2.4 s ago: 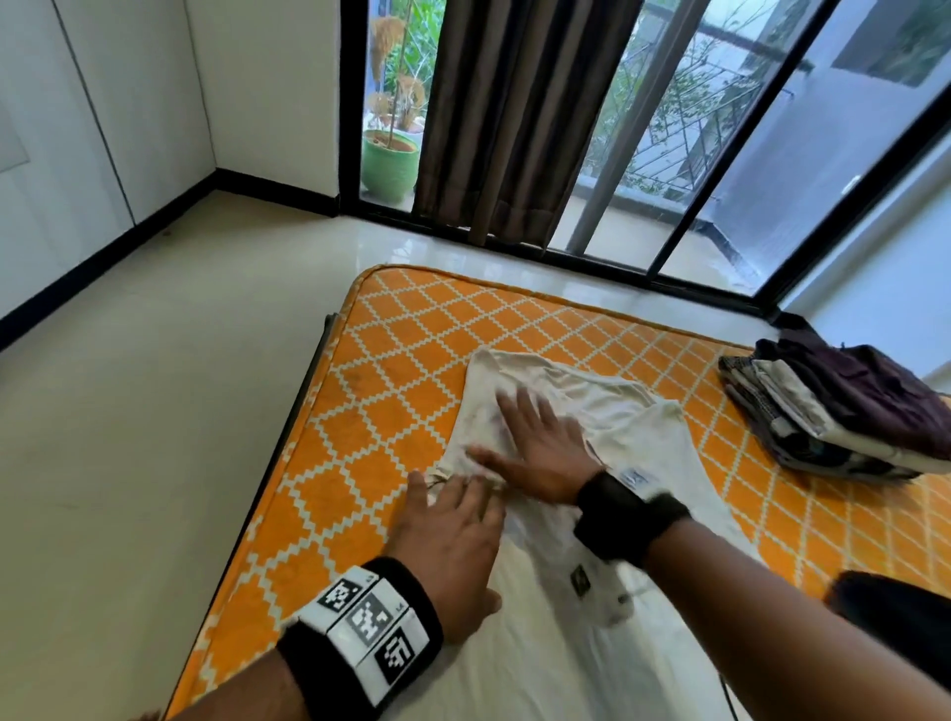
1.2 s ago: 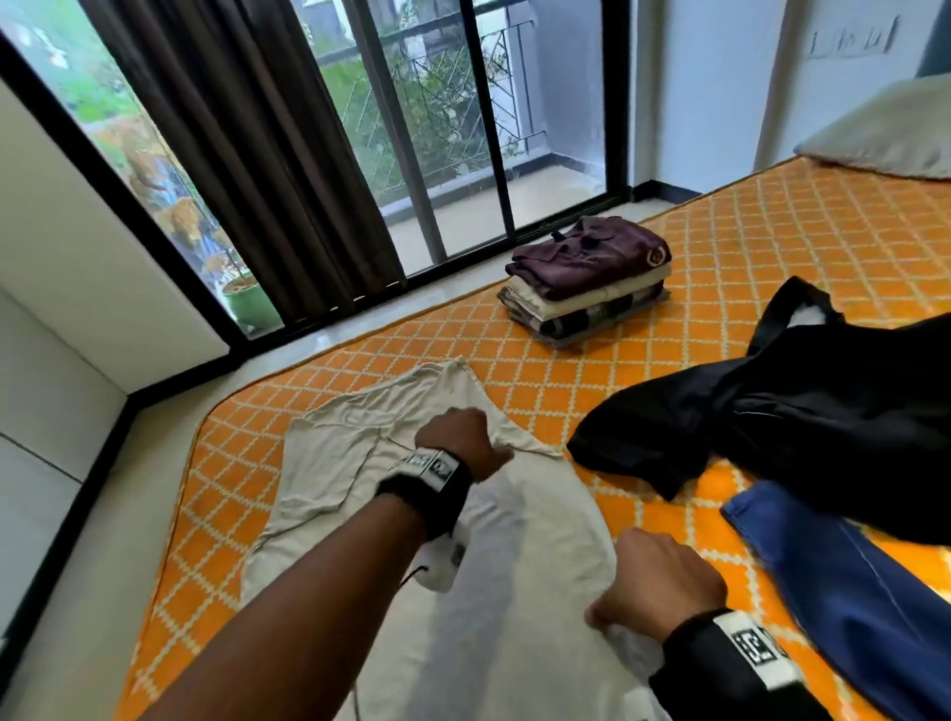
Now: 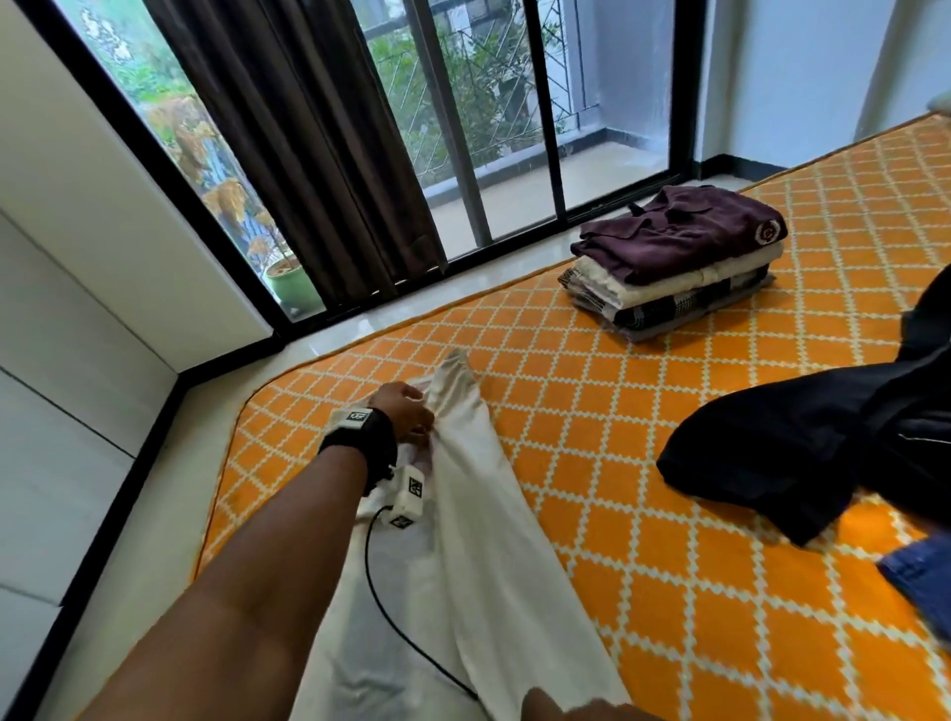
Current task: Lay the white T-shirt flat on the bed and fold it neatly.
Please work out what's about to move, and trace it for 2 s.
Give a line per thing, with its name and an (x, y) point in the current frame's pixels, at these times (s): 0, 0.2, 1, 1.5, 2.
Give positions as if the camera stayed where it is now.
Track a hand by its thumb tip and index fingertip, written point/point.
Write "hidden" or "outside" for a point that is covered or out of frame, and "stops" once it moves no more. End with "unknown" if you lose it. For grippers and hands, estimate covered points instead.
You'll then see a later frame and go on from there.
white T-shirt: hidden hidden (409, 706) (366, 720) (364, 670)

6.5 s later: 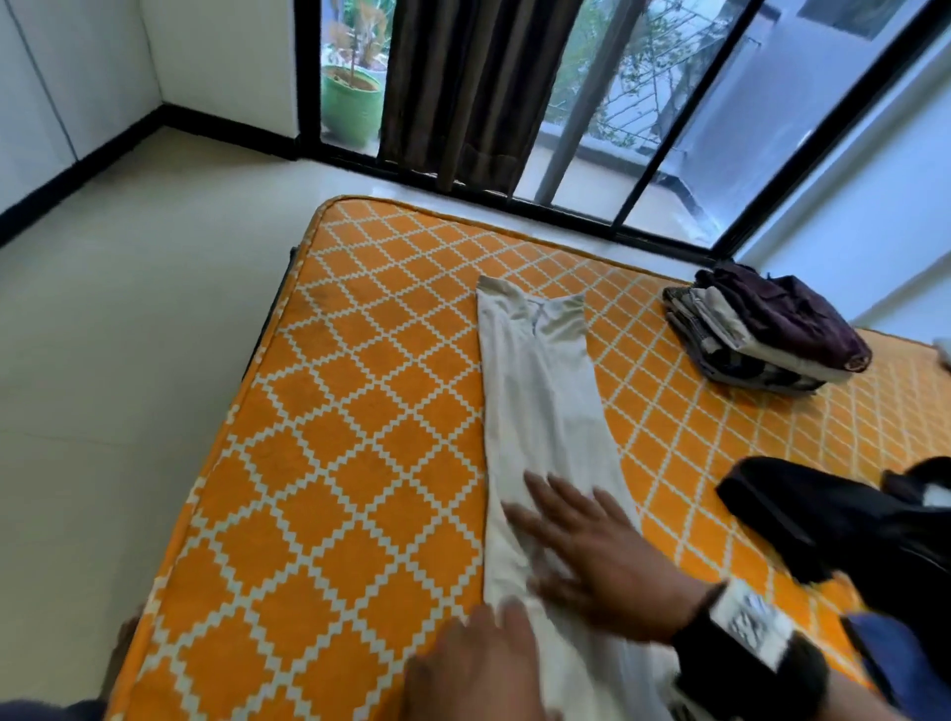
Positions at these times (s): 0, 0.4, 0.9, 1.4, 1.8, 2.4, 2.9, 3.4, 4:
white T-shirt: (553, 476) (575, 548) (613, 564) (629, 599) (674, 666) (588, 495) (604, 503) (585, 540) (596, 614)
left hand: (588, 641)/(541, 562) (581, 684)/(497, 615) outside outside outside (540, 618)/(490, 584) (500, 629)/(497, 650) (479, 689)/(462, 717) outside
right hand: (529, 582)/(505, 505) (631, 641)/(682, 602) (654, 685)/(652, 656) outside/(708, 620) outside (653, 586)/(670, 579) (696, 598)/(731, 630) (654, 698)/(661, 645) (654, 682)/(686, 653)

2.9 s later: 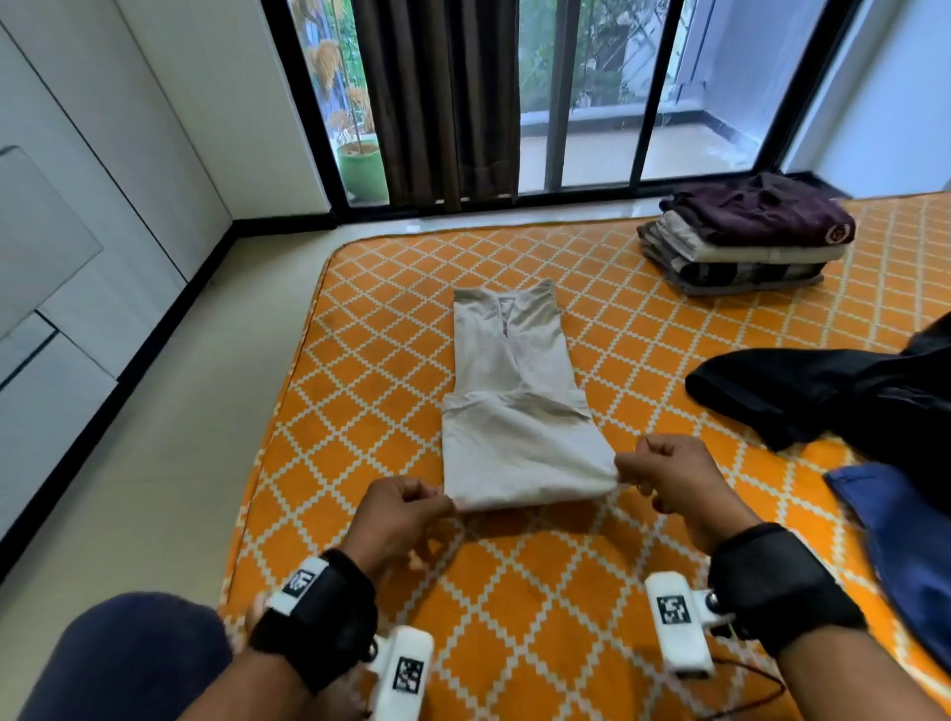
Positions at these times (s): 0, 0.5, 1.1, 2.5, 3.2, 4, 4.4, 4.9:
white T-shirt: (517, 404) (513, 437) (520, 484) (521, 491) (518, 468) (517, 462) (517, 448) (531, 500)
left hand: (451, 505)/(447, 517) (446, 550)/(429, 564) (530, 597)/(503, 555) (453, 508)/(443, 466) (507, 621)/(491, 501) (489, 551)/(461, 564) (462, 546)/(471, 535) (465, 518)/(477, 487)
right hand: (618, 465)/(644, 482) (588, 544)/(601, 509) (586, 531)/(613, 508) (581, 483)/(609, 484) (546, 586)/(537, 497) (517, 602)/(536, 551) (568, 522)/(572, 538) (581, 481)/(582, 478)

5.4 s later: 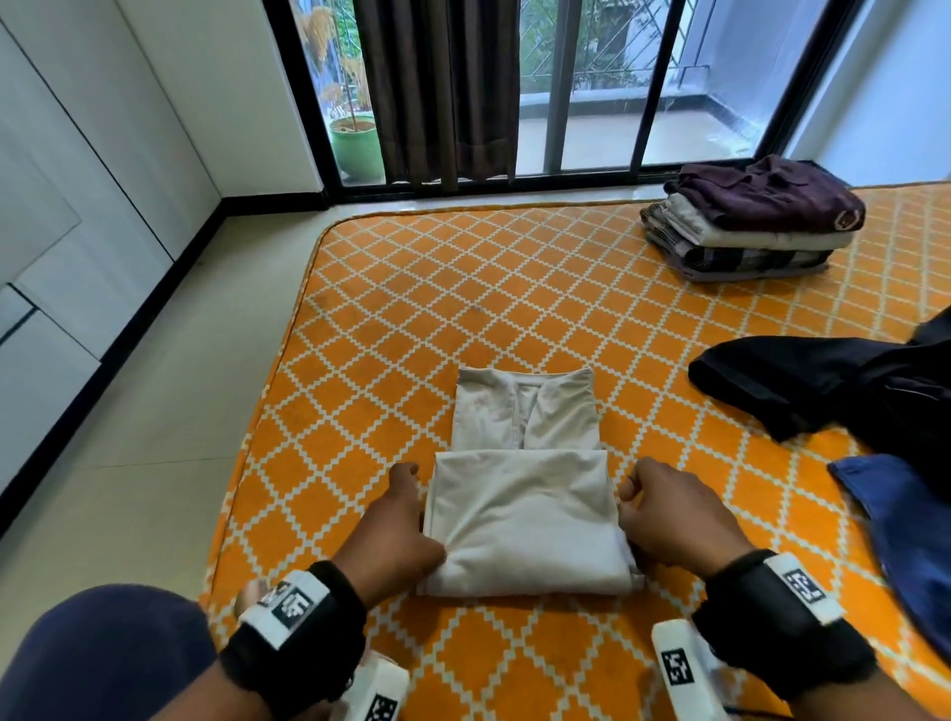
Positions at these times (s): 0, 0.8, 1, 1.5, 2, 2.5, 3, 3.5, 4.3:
white T-shirt: (526, 488) (531, 472) (543, 496) (553, 484) (553, 482) (537, 485) (559, 486) (535, 454) (544, 475)
left hand: (454, 557)/(422, 462) (489, 564)/(481, 471) (507, 595)/(511, 537) (476, 457)/(467, 426) (498, 470)/(463, 391) (531, 541)/(491, 427) (528, 552)/(533, 423) (511, 450)/(502, 425) (519, 528)/(464, 484)
right hand: (626, 507)/(626, 498) (550, 561)/(549, 517) (587, 519)/(595, 534) (591, 464)/(611, 434) (643, 456)/(645, 406) (530, 496)/(577, 427) (584, 488)/(626, 414) (565, 478)/(555, 459) (626, 424)/(652, 412)

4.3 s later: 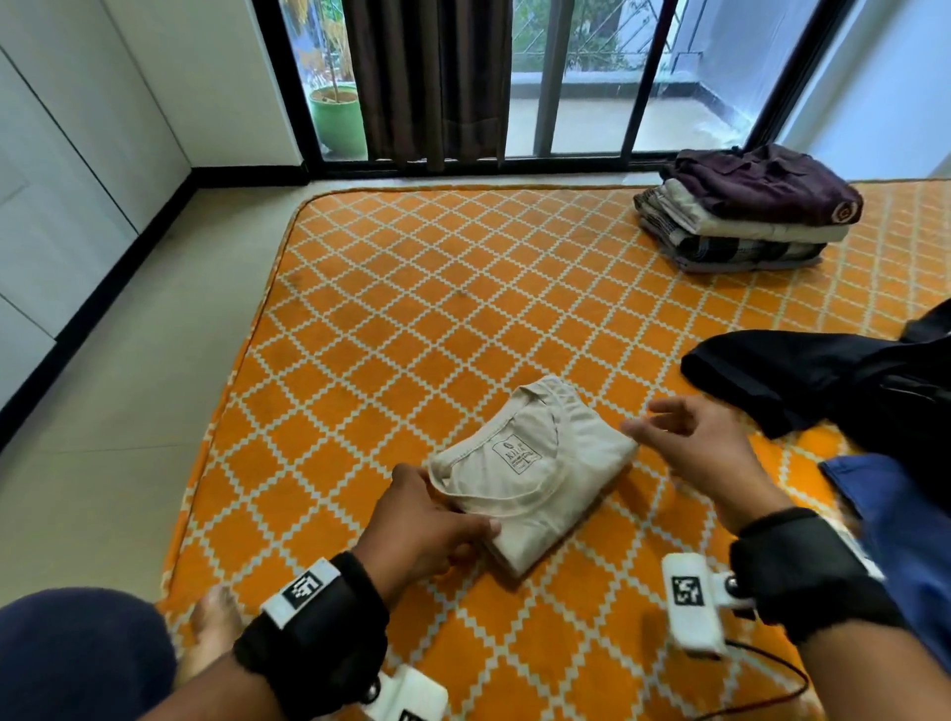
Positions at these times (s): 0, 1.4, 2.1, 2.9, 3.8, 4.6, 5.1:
white T-shirt: (532, 473) (522, 489) (513, 491) (532, 485) (541, 482) (543, 483) (518, 500)
left hand: (504, 530)/(446, 481) (540, 620)/(569, 565) (510, 587)/(516, 524) (435, 425)/(427, 411) (446, 441)/(455, 432) (465, 497)/(470, 488) (472, 533)/(406, 445)
right hand: (618, 420)/(645, 407) (577, 466)/(567, 444) (518, 494)/(498, 467) (440, 538)/(443, 448) (455, 513)/(456, 488) (463, 526)/(461, 512) (560, 532)/(614, 472)

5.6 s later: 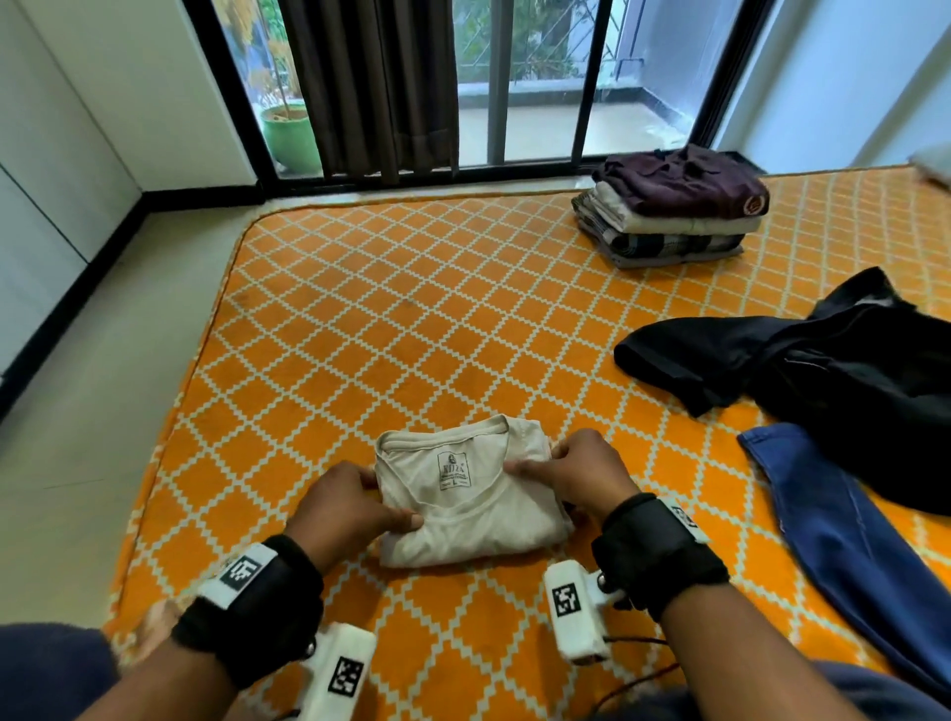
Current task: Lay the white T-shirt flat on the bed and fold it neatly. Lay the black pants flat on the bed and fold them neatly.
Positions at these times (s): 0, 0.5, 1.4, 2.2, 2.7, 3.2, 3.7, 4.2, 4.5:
white T-shirt: (470, 492) (470, 477) (630, 337) (702, 158) stops
black pants: (795, 361) (795, 361) (795, 361) (795, 361) (795, 361) (776, 293) (408, 379) (427, 351) (359, 403)
left hand: (426, 520)/(390, 499) (440, 502)/(420, 466) (594, 351)/(555, 292) (653, 249)/(636, 200) (784, 494)/(793, 407) (750, 358)/(775, 225) (356, 295)/(431, 248) outside unknown
right hand: (504, 461)/(553, 474) (510, 481)/(520, 434) (698, 331)/(689, 310) (719, 204)/(732, 196) (891, 442)/outside (813, 294)/(815, 265) (525, 375)/(561, 257) (610, 133)/(654, 131) unknown

